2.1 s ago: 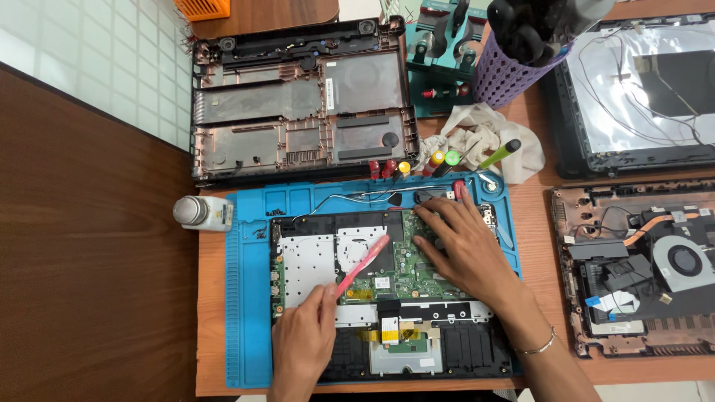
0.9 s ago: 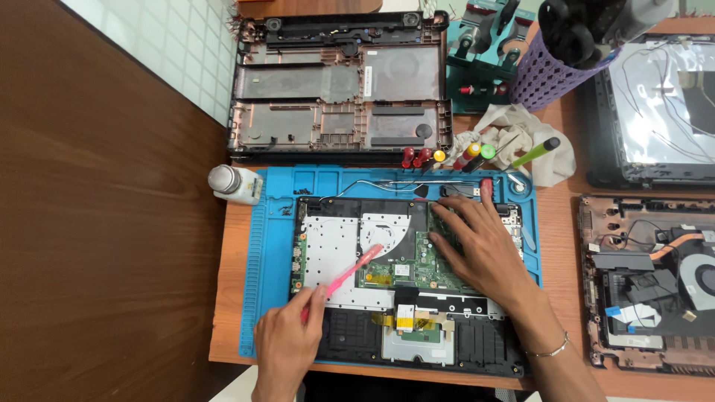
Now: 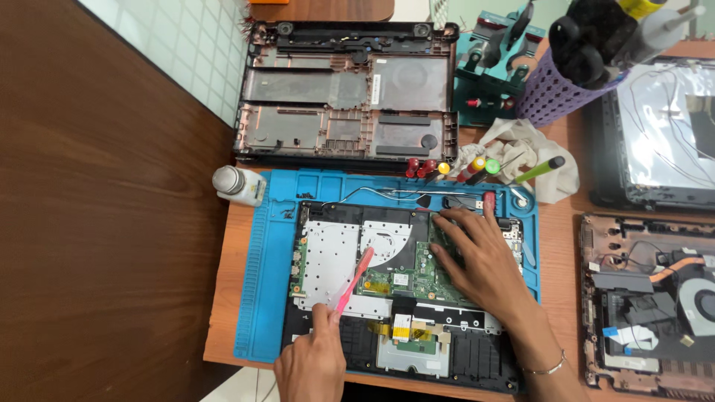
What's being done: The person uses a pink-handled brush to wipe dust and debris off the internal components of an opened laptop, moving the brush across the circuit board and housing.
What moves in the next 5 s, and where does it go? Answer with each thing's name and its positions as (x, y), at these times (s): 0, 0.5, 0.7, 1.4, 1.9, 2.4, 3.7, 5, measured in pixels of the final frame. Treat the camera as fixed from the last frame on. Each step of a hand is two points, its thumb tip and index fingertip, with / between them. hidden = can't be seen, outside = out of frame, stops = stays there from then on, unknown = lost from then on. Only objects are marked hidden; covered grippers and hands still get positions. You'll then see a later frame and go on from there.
pink toothbrush: (352, 285) (362, 269) (365, 283) (360, 256) (369, 254) (353, 244) (355, 252) (357, 240)
left hand: (334, 318)/(326, 319) (362, 298)/(357, 305) (361, 311)/(355, 317) (354, 284)/(350, 289) (362, 280)/(357, 287) (344, 269)/(340, 275) (351, 275)/(343, 278) (347, 262)/(345, 269)

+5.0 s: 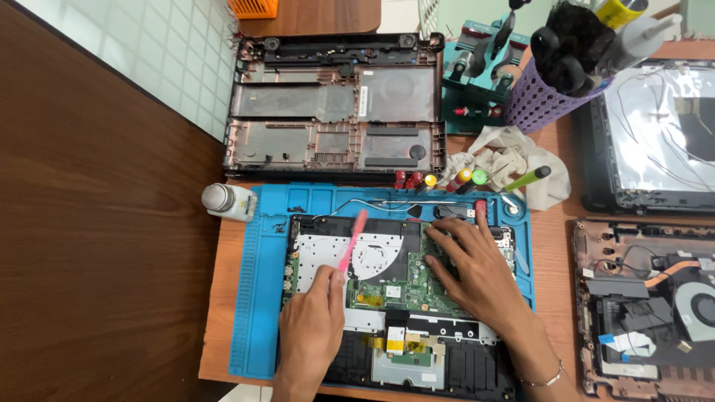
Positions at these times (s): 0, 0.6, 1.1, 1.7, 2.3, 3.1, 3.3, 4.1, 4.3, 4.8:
pink toothbrush: (349, 252) (349, 244) (347, 243) (373, 260) (363, 253) (372, 236) (375, 242) (299, 247) (313, 242) (318, 244)
left hand: (338, 276)/(337, 282) (336, 264)/(335, 277) (333, 264)/(332, 276) (355, 275)/(348, 288) (339, 260)/(328, 270) (350, 242)/(337, 254) (353, 248)/(342, 257) (275, 259)/(268, 274) (292, 255)/(287, 269) (297, 256)/(294, 267)

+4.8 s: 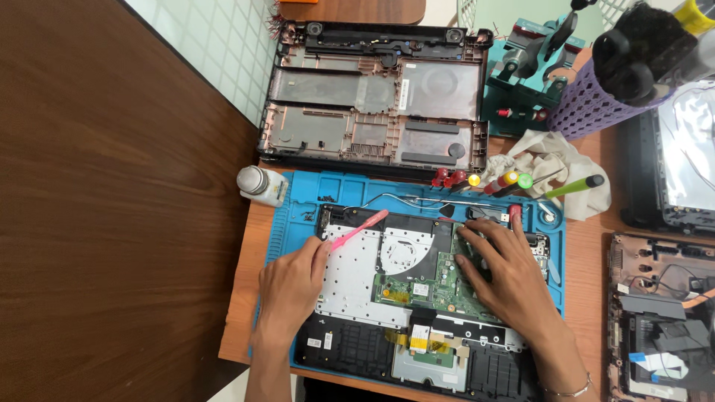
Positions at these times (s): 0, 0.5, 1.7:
pink toothbrush: (347, 236) (345, 274) (328, 299)
left hand: (326, 246)/(320, 257) (323, 292)/(318, 299) (305, 326)/(304, 340)

